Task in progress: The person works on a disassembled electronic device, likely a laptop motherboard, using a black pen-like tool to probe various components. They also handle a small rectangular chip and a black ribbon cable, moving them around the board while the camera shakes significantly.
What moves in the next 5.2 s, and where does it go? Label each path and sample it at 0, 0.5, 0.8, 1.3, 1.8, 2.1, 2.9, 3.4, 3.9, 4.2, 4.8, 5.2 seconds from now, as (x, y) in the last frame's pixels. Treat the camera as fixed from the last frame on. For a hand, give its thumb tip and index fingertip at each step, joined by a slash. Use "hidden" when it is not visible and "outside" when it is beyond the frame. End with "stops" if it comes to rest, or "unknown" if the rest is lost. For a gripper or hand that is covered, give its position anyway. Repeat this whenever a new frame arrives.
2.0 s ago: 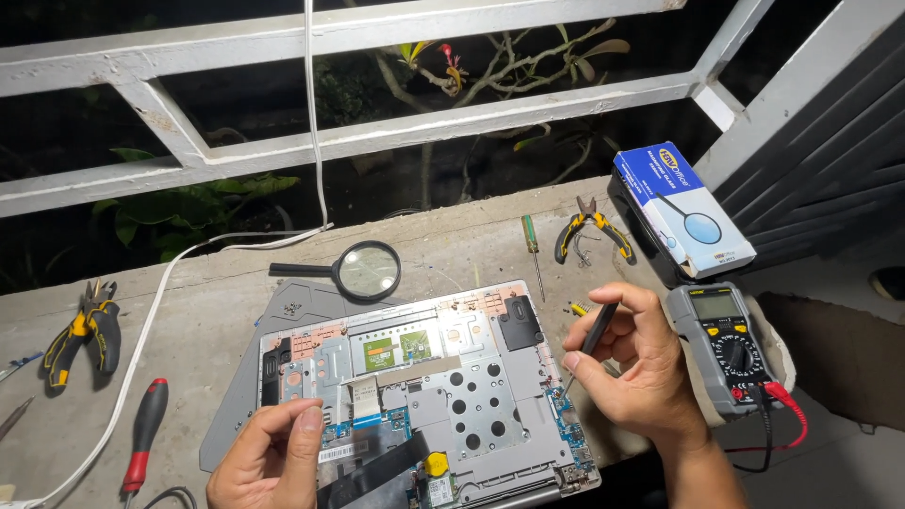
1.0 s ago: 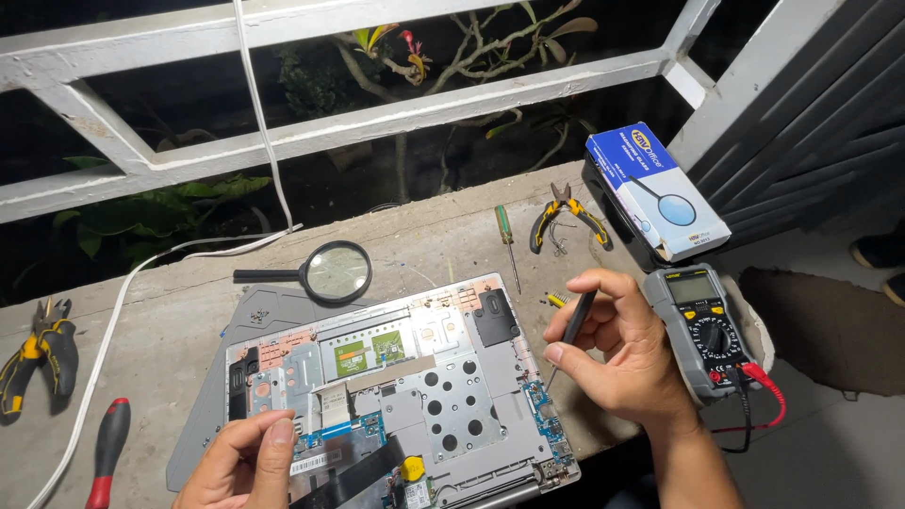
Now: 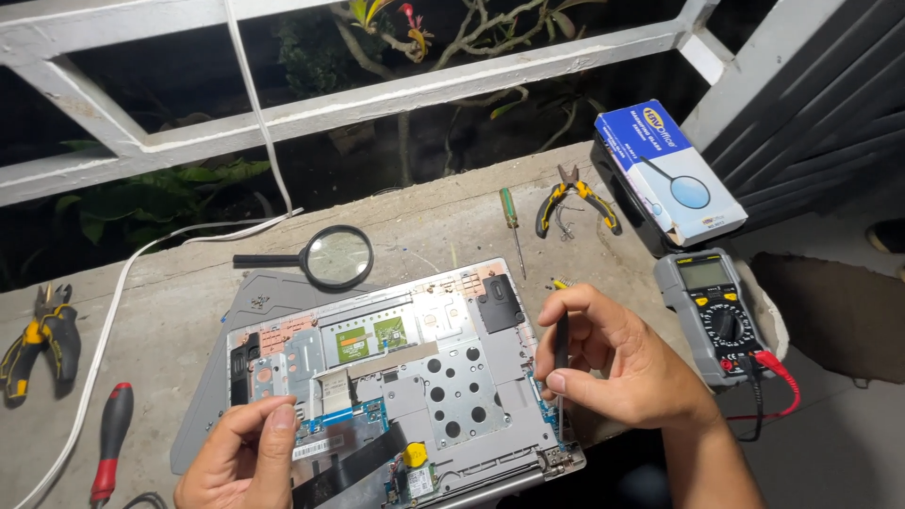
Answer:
black precision screwdriver: (561, 359) (548, 372) (532, 378) (494, 393) (488, 394) (480, 397) (474, 357) (475, 354) (474, 351) (461, 362) stops
black ribbon cable: (353, 467) (353, 467) (353, 467) (353, 467) (345, 451) (339, 462) (380, 469) (323, 469) (340, 460) (349, 455) (345, 455) (342, 456)
left hand: (285, 407)/(288, 399) (288, 411)/(294, 404) (287, 412)/(296, 406) (275, 417)/(284, 410) (348, 469)/(357, 427) (342, 487)/(350, 438) outside/(351, 420) (303, 501)/outside (299, 474)/(290, 496) (299, 472)/(296, 490) (293, 470)/(281, 499) (286, 473)/(278, 497)
right hand: (548, 380)/(547, 331) (539, 392)/(546, 344) (527, 399)/(537, 354) (489, 406)/(503, 373) (482, 397)/(482, 364) (472, 407)/(464, 366) (467, 361)/(466, 322) (471, 353)/(468, 314) (464, 358)/(467, 326) (449, 364)/(458, 348) (447, 371)/(458, 353) (442, 373)/(457, 353)

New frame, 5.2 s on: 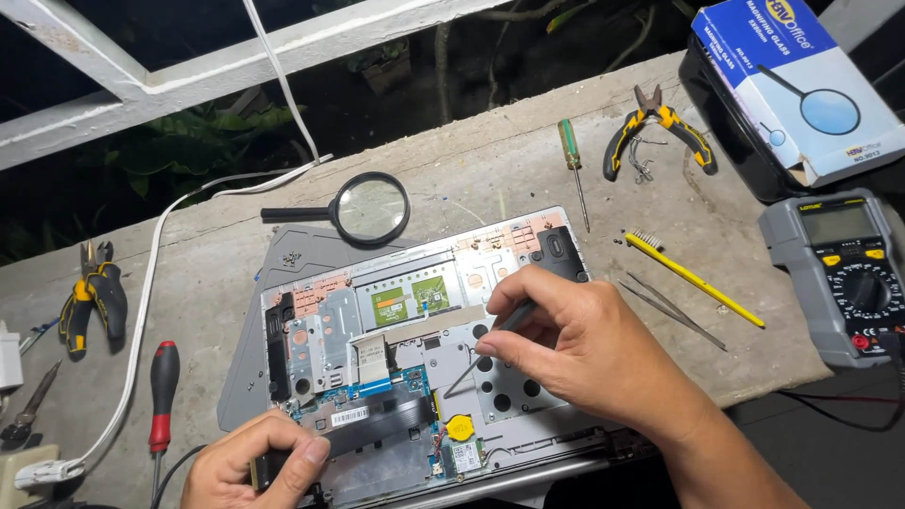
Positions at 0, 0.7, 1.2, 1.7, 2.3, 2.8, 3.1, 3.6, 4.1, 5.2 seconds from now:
black precision screwdriver: (499, 335) (478, 366) (441, 382) (454, 385) (444, 389) (473, 368) (527, 289) (478, 337) (489, 326) (478, 312)
left hand: (321, 440)/(315, 464) (335, 441)/(321, 466) (343, 443)/(331, 462) (341, 443)/(323, 468) (339, 447)/(322, 468) (343, 444)/(327, 467) (340, 444)/(325, 464) (344, 444)/(328, 462) (348, 442)/(338, 457) (362, 435)/(350, 452)
right hand: (482, 348)/(500, 326) (489, 379)/(465, 301) (446, 399)/(440, 295) (453, 415)/(430, 315) (444, 411)/(405, 333) (466, 406)/(434, 333) (497, 325)/(504, 249) (457, 370)/(447, 334) (467, 361)/(455, 309) (464, 346)/(494, 242)

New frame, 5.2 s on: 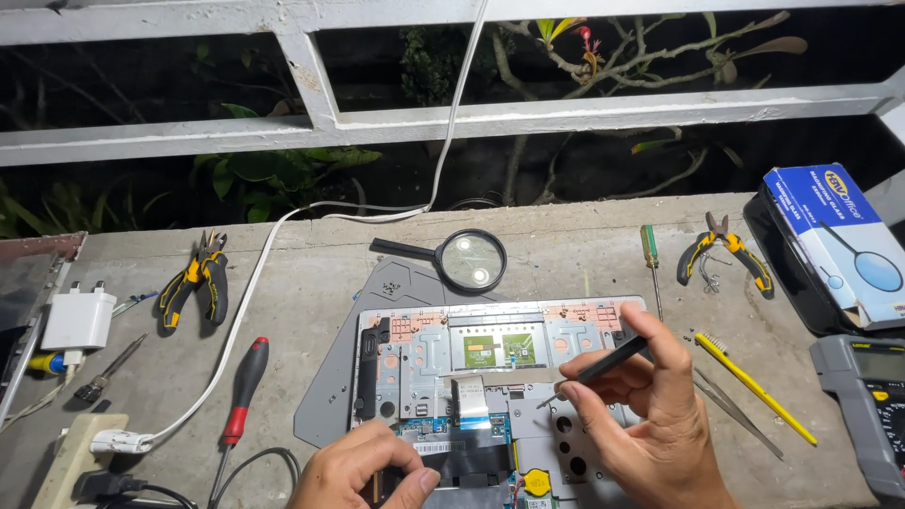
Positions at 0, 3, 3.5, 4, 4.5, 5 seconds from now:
black precision screwdriver: (594, 370) (444, 372) (438, 383) (412, 393) (391, 408) (380, 403)
black ribbon cable: (465, 461) hidden hidden hidden hidden (508, 492)
right hand: (569, 400)/(624, 312) (443, 394)/(449, 331) (435, 400)/(442, 340) (403, 402)/(402, 376) (390, 413)/(383, 397) (409, 402)/(372, 357)

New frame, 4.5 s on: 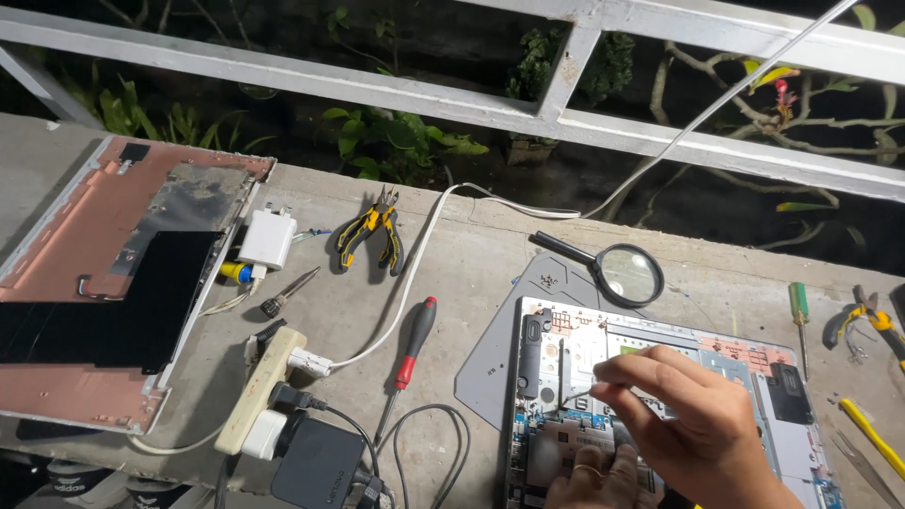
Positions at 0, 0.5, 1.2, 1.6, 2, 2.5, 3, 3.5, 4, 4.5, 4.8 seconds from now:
black precision screwdriver: (608, 387) (602, 380) (615, 379) (609, 375) (606, 375) (613, 380) (636, 371) outside (892, 462) (626, 416) (604, 403)
left hand: (661, 486)/(624, 445) (645, 474)/(627, 444) (634, 498)/(631, 446) (645, 487)/(629, 449) (645, 489)/(632, 449) (642, 493)/(630, 456) (647, 493)/(634, 451) outside/(614, 449) outside/(653, 481) outside outside
right hand: (601, 392)/(603, 375) (626, 386)/(610, 336) (576, 391)/(588, 384) (580, 397)/(577, 380) (582, 395)/(576, 378) (583, 398)/(584, 386) (605, 393)/(605, 370) (887, 445)/(879, 430) (872, 461)/(872, 439) (645, 438)/(619, 412) (611, 421)/(602, 416)

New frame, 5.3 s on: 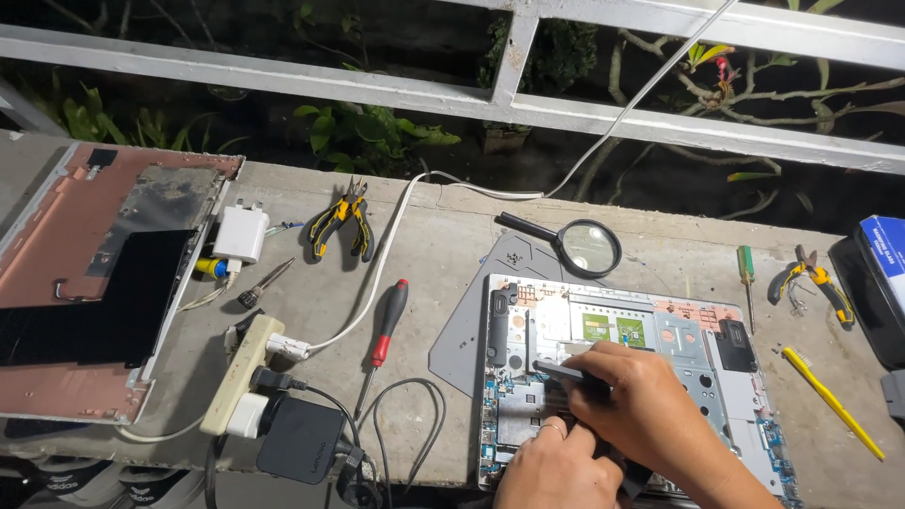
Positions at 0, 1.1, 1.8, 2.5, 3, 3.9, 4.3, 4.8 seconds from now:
black precision screwdriver: (564, 372) (606, 357) (760, 297) (754, 296) (817, 347) (616, 281) (575, 283) (561, 289)
left hand: (616, 490)/(603, 473) (621, 504)/(597, 485) (624, 494)/(595, 471) (610, 495)/(594, 465) (609, 493)/(596, 463) (600, 455)/(591, 430) (597, 457)/(588, 442) (604, 456)/(603, 430)
right hand: (572, 386)/(564, 381) (611, 377)/(597, 362) (753, 308)/(744, 306) (750, 306)/(741, 301) (806, 355)/(794, 345) (600, 304)/(638, 240) (567, 300)/(586, 238) (543, 298)/(551, 270)

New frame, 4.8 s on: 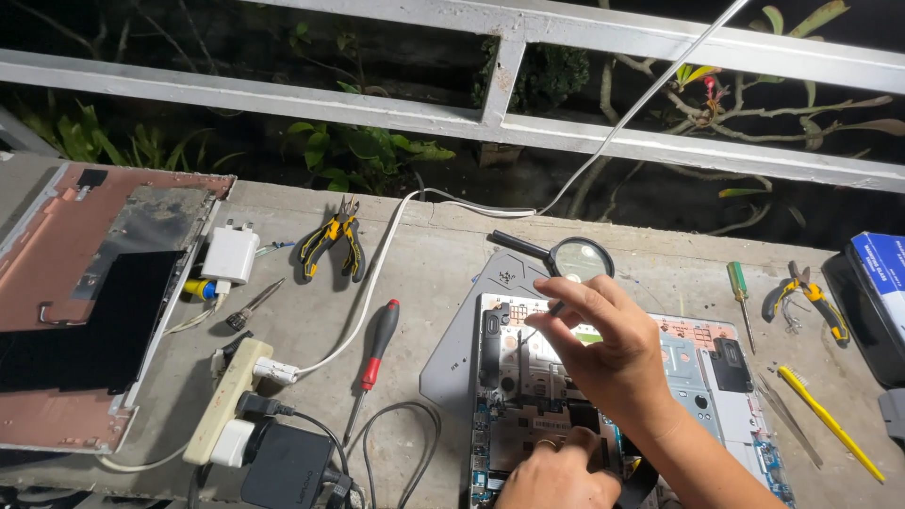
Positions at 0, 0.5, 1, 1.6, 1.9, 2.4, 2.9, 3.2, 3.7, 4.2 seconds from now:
black precision screwdriver: (552, 311) (537, 323) (540, 320) (546, 320) (554, 315) (548, 314) (582, 302) (571, 297) (526, 335) (733, 275)
left hand: (599, 482)/(598, 453) (597, 479)/(599, 449) (599, 479)/(595, 451) outside/(586, 502) outside outside (611, 508)/(581, 494) outside/(585, 494) outside outside/(598, 497)
right hand: (534, 320)/(541, 292) (541, 317)/(529, 289) (547, 320)/(537, 281) (525, 343)/(524, 312) (527, 332)/(533, 331) (530, 344)/(531, 325) (555, 325)/(555, 305) (568, 324)/(552, 323) (539, 347)/(534, 337) (723, 289)/(717, 301)

